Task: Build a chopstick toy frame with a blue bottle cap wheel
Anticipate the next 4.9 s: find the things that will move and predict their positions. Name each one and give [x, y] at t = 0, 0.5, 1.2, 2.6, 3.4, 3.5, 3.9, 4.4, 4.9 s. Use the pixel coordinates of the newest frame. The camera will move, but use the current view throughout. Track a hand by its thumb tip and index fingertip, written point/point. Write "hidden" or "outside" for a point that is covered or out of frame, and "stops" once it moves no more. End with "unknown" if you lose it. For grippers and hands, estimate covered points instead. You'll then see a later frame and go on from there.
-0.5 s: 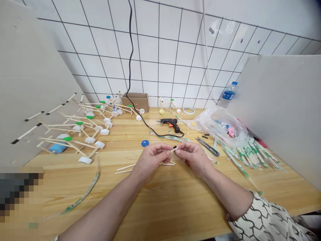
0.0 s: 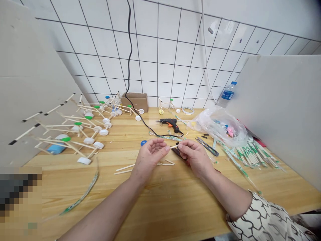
short chopstick with black-wrapped ends: [172, 147] [165, 150] [163, 150] [162, 149] [153, 142] [153, 143] [153, 142] [149, 139] [146, 137]
black and orange hot glue gun: [171, 123] [171, 123] [171, 123] [171, 123] [171, 122] [171, 122] [169, 106] [190, 125] [183, 137]
left hand: [172, 148]/[165, 141] [175, 152]/[172, 146] [173, 150]/[170, 148] [173, 149]/[171, 152] [163, 140]/[163, 145] [163, 140]/[163, 145] [162, 140]/[163, 144] [158, 137]/[158, 140] [155, 136]/[155, 138]
right hand: [177, 145]/[179, 148] [175, 149]/[175, 150] [172, 150]/[172, 150] [170, 149]/[173, 151] [172, 125]/[174, 126] [171, 125]/[173, 124] [172, 114]/[172, 112] [186, 136]/[187, 132] [183, 152]/[180, 148]

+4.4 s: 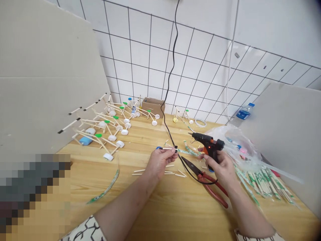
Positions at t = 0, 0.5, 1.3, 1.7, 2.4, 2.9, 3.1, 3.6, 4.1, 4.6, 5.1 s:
black and orange hot glue gun: [209, 143] [202, 154] [200, 156] stops
right hand: [204, 153]/[204, 149] [201, 168]/[196, 163] [199, 170]/[195, 168] stops

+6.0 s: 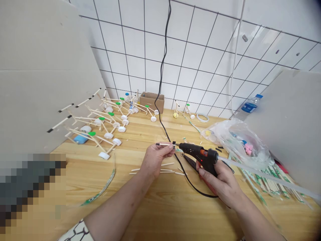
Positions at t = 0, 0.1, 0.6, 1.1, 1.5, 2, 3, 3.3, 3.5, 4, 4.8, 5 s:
short chopstick with black-wrapped ends: [166, 144] [165, 144] [167, 145] [166, 145] [167, 145] [168, 146] [171, 148] [174, 151] [175, 152] [175, 153] stops
black and orange hot glue gun: [202, 155] [202, 155] [201, 156] [202, 155] [204, 151] [197, 134] [186, 131] stops
left hand: [176, 146]/[173, 146] [176, 146]/[173, 146] [177, 147]/[174, 146] [177, 148]/[174, 147] [177, 147]/[174, 148] [179, 148]/[176, 148] [181, 149]/[179, 149] [184, 153]/[182, 153] [185, 153]/[183, 155] [185, 154]/[184, 157] [185, 154]/[183, 159] [186, 155]/[183, 160]
right hand: [201, 169]/[197, 168] [201, 168]/[198, 167] [200, 169]/[197, 168] [201, 169]/[197, 167] [202, 166]/[198, 162] [197, 142]/[197, 141] [183, 151]/[182, 148] [182, 156]/[184, 152] [183, 156]/[185, 153] [183, 158]/[184, 155] [183, 159]/[184, 158] [185, 158]/[184, 160]

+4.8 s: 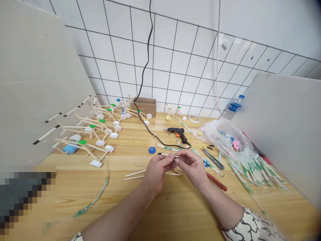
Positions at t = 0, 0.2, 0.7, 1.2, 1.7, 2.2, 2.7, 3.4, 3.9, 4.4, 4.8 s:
short chopstick with black-wrapped ends: [168, 155] [168, 156] [169, 156] [168, 157] [168, 157] [170, 159] [171, 160] [173, 160] stops
left hand: [176, 154]/[175, 159] [177, 155]/[175, 160] [179, 156]/[176, 161] [179, 155]/[177, 162] [177, 155]/[175, 161] [176, 157]/[178, 151] [178, 160]/[182, 160] [176, 160]/[180, 162] [176, 160]/[181, 162] stops
right hand: [175, 160]/[176, 158] [176, 158]/[175, 160] [179, 155]/[179, 161] [176, 160]/[179, 162] [174, 159]/[177, 161] [176, 160]/[179, 162] [179, 161]/[180, 164] [180, 160]/[179, 164] [180, 157]/[181, 164] stops

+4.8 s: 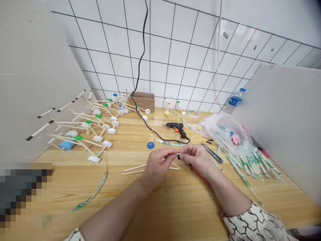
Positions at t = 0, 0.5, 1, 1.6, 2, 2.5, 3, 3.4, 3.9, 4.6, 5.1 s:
left hand: [176, 154]/[181, 154] [176, 154]/[180, 152] [176, 155]/[181, 155] [174, 155]/[181, 156] [175, 154]/[179, 155] [175, 154]/[178, 156] [174, 155]/[177, 157] [175, 156]/[178, 158] [176, 156]/[178, 158] [175, 158]/[176, 162] [177, 156]/[174, 158]
right hand: [178, 157]/[180, 156] [180, 156]/[182, 154] [179, 157]/[180, 156] [177, 152]/[181, 157] [177, 153]/[179, 156] [177, 155]/[178, 156] [176, 153]/[179, 159] [176, 154]/[179, 158] [179, 157]/[179, 160] [178, 158]/[177, 160] [179, 149]/[178, 154]

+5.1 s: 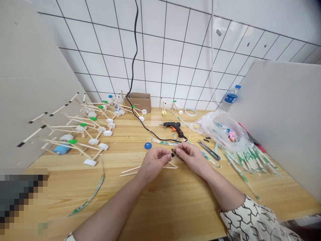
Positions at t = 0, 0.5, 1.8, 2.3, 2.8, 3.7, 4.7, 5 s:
short chopstick with black-wrapped ends: [169, 157] [164, 157] [169, 156] [169, 157] [166, 157] [165, 153] [161, 150] [162, 150]
black and orange hot glue gun: [174, 127] [174, 127] [174, 127] [174, 127] [174, 126] [201, 127] [191, 147] [191, 147]
left hand: [174, 155]/[171, 157] [172, 151]/[168, 154] [175, 154]/[171, 161] [176, 156]/[173, 158] [173, 156]/[170, 157] [171, 153]/[168, 155] [166, 148]/[164, 152] [167, 149]/[165, 152]
right hand: [175, 148]/[175, 153] [174, 149]/[176, 155] [173, 155]/[175, 155] [173, 155]/[175, 154] [179, 129]/[181, 130] [193, 138]/[193, 137] [189, 157]/[188, 157] [189, 157]/[186, 154]

